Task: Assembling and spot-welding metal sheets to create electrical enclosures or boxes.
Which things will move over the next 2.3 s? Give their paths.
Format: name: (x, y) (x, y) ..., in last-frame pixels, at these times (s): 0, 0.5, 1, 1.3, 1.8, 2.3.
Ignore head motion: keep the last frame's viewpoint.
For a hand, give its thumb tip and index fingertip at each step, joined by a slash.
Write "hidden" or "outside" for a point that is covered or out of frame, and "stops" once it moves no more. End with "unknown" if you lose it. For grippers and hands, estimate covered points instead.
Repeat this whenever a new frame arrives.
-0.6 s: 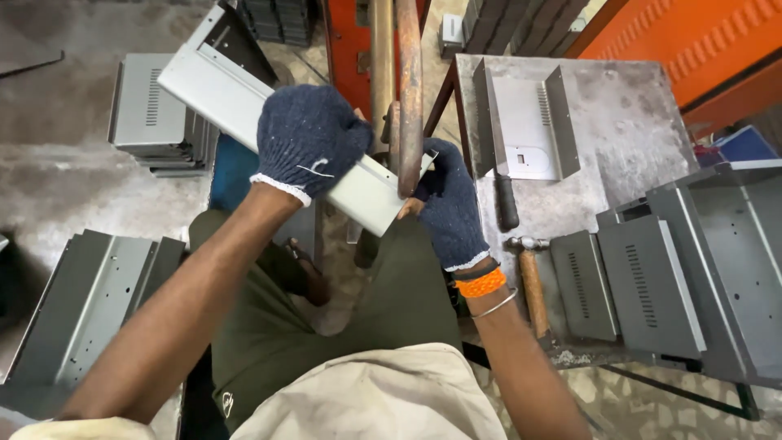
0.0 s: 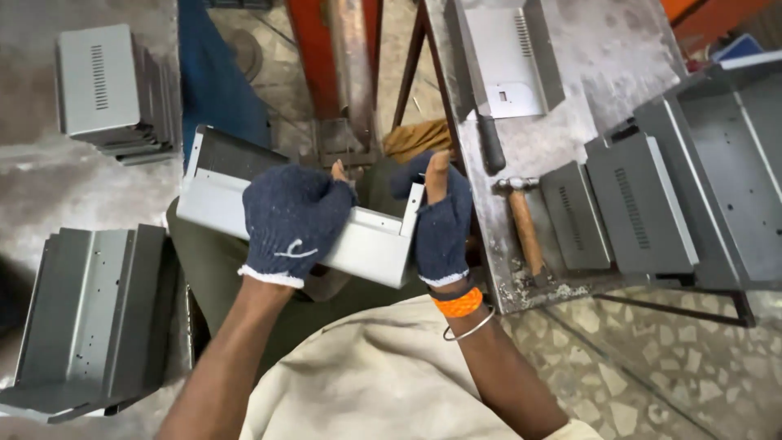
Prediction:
grey vented sheet-metal enclosure: (303, 214) (312, 219) (331, 224) (402, 206) (434, 195) (450, 179)
wooden-handled hammer: (523, 220) (523, 220) (523, 220) (519, 212) (547, 247) (430, 326)
left hand: (337, 174)/(327, 208) (352, 190)/(342, 229) (348, 186)/(344, 221) (321, 184)/(320, 220) (346, 183)/(343, 213) (358, 199)/(368, 200)
right hand: (422, 162)/(406, 182) (431, 155)/(418, 194) (455, 139)/(416, 171) (527, 185)/(548, 187) (551, 228)/(541, 237) (408, 330)/(426, 311)

